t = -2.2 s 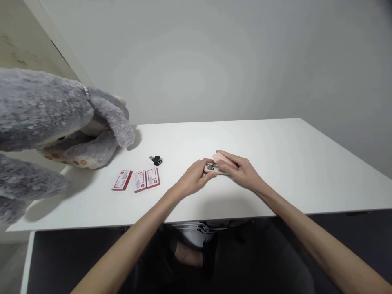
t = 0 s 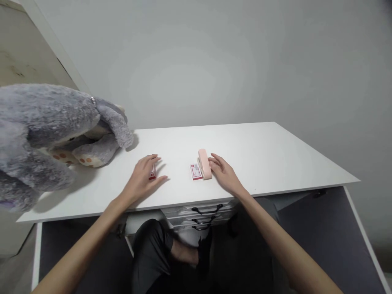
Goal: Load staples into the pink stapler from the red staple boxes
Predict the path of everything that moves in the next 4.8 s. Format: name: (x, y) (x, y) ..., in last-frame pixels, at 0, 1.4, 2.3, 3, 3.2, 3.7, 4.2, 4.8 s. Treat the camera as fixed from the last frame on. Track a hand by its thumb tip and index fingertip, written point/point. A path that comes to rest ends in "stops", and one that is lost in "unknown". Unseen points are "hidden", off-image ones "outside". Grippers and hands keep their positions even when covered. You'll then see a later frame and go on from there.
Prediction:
red and white staple box: (153, 174) (196, 172) (196, 175) stops
red and white staple box: (151, 170) (196, 166) stops
small black staple remover: (152, 158) (152, 158) (152, 158) (181, 158) (193, 157) (196, 158) stops
left hand: (166, 177)/(162, 159) (211, 180)/(203, 149) (183, 156)/(183, 150) (176, 167)/(183, 156) (183, 167)/(195, 157) (184, 166)/(192, 153) (185, 169)/(193, 155) (148, 166)/(152, 156)
right hand: (210, 162)/(209, 154) (211, 162)/(208, 158) (210, 162)/(208, 159) (211, 163)/(209, 159) (211, 162)/(209, 159) (210, 162)/(208, 160) (210, 163)/(208, 160) (185, 192)/(179, 191)

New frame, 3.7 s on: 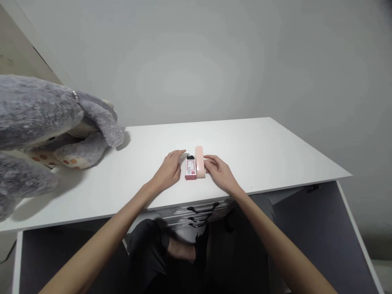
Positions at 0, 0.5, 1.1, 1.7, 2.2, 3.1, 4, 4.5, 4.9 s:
pink stapler: (200, 162) (199, 163) (196, 165) (201, 163) (223, 155) (264, 145) stops
red and white staple box: (190, 178) (190, 178) (191, 179) (191, 179) (217, 171) (256, 157) stops
red and white staple box: (190, 176) (190, 176) (192, 176) (193, 176) (217, 167) (257, 154) stops
red and white staple box: (190, 167) (190, 167) (190, 167) (191, 169) (217, 162) (259, 151) stops
small black staple remover: (190, 157) (190, 157) (190, 157) (190, 159) (208, 154) (248, 144) stops
left hand: (178, 166)/(187, 152) (179, 168)/(188, 154) (140, 167)/(144, 156) (138, 167)/(143, 157) (139, 167)/(144, 157) stops
right hand: (205, 161)/(203, 159) (205, 162)/(203, 159) (178, 195)/(172, 193) (159, 165)/(172, 155) (184, 161)/(192, 150) (226, 148)/(229, 142) (224, 154)/(224, 147) stops

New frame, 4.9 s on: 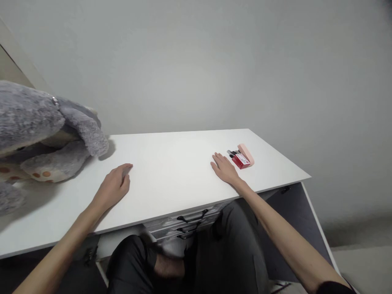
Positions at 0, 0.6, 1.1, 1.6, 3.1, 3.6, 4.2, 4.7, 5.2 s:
pink stapler: (246, 154) (246, 154) (246, 154) (246, 154) (229, 155) (197, 164) (186, 168) stops
red and white staple box: (239, 165) (239, 165) (239, 165) (239, 165) (223, 167) (190, 180) (178, 186) (179, 185) (159, 183)
red and white staple box: (241, 163) (241, 163) (241, 163) (241, 163) (225, 164) (191, 177) (178, 182) (179, 181) (158, 179)
red and white staple box: (243, 159) (243, 159) (243, 159) (243, 159) (226, 161) (192, 173) (178, 177) (179, 176) (157, 174)
small black staple remover: (233, 154) (233, 154) (233, 154) (233, 154) (218, 155) (187, 165) (174, 167) stops
left hand: (129, 177)/(132, 166) (130, 176)/(132, 165) (130, 177)/(132, 166) (130, 177)/(133, 167) (132, 176)/(134, 167) (131, 178)/(134, 168) (149, 187)/(151, 179) (179, 190)/(171, 170) (160, 185)/(150, 167)
right hand: (212, 163)/(211, 156) (212, 163)/(212, 157) (212, 166)/(211, 159) (225, 176)/(220, 168) (231, 154)/(226, 157) (198, 165)/(195, 163) (202, 166)/(198, 162) stops

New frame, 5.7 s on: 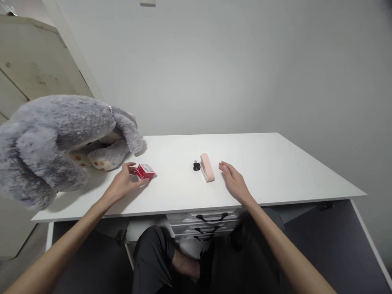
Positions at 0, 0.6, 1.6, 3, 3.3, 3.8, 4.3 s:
red and white staple box: (148, 169) (158, 168) stops
small black staple remover: (197, 166) (197, 166) (191, 163) (163, 163) stops
left hand: (149, 179)/(137, 165) (150, 184)/(148, 169) (195, 172)/(195, 159) (196, 164)/(194, 165) (198, 165)/(194, 168) (203, 172)/(199, 170) (195, 169)/(200, 168)
right hand: (223, 167)/(219, 163) (223, 168)/(219, 164) (223, 164)/(219, 161) (197, 165)/(199, 161) (198, 165)/(199, 161) (200, 163)/(198, 161) (201, 164)/(198, 161)

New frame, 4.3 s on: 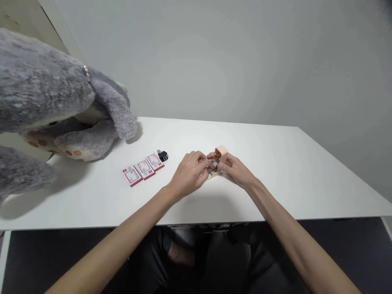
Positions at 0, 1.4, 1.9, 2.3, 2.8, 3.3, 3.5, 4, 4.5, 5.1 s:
pink stapler: (219, 159) (210, 162) (180, 147) (169, 145) stops
red and white staple box: (155, 162) (155, 162) (155, 162) (155, 162) (155, 162) (155, 162) (155, 162) (154, 163) (199, 175) (215, 185)
strip of metal staples: (209, 165) hidden hidden hidden hidden hidden (218, 187) (218, 194) (218, 196) (222, 186)
left hand: (206, 168)/(212, 168) (186, 166)/(183, 171) (175, 183)/(177, 191) unknown
right hand: (217, 165)/(210, 158) (210, 166)/(208, 154) (178, 151)/(181, 139) (182, 168)/(179, 161) (182, 192)/(181, 187) (205, 192)/(203, 191) (221, 187)/(217, 186) (219, 193)/(217, 192) (221, 196)/(217, 196) (221, 193)/(220, 195)

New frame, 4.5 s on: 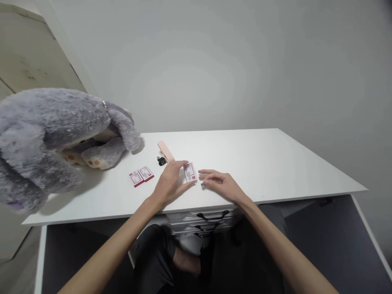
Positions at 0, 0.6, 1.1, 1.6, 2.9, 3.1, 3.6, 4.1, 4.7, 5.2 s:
red and white staple box: (190, 172) (202, 177) (195, 168) (201, 171) (201, 169) (201, 171) (190, 170) (154, 170) stops
strip of metal staples: (203, 184) (206, 177) (208, 171) (209, 172) hidden hidden hidden hidden hidden hidden
left hand: (193, 182)/(189, 163) (200, 175)/(200, 165) (194, 163)/(190, 162) (196, 166)/(196, 165) (198, 170)/(199, 159) (204, 183)/(203, 160) (195, 179)/(190, 162) (161, 176)/(150, 157) (181, 187)/(173, 186) (179, 185)/(168, 188)
right hand: (204, 183)/(203, 185) (204, 181)/(206, 184) (209, 170)/(207, 173) (211, 170)/(209, 173) (207, 173)/(206, 169) (204, 177)/(204, 170) (206, 175)/(204, 171) (206, 175)/(204, 174) (206, 176)/(204, 181) (208, 179)/(217, 187)

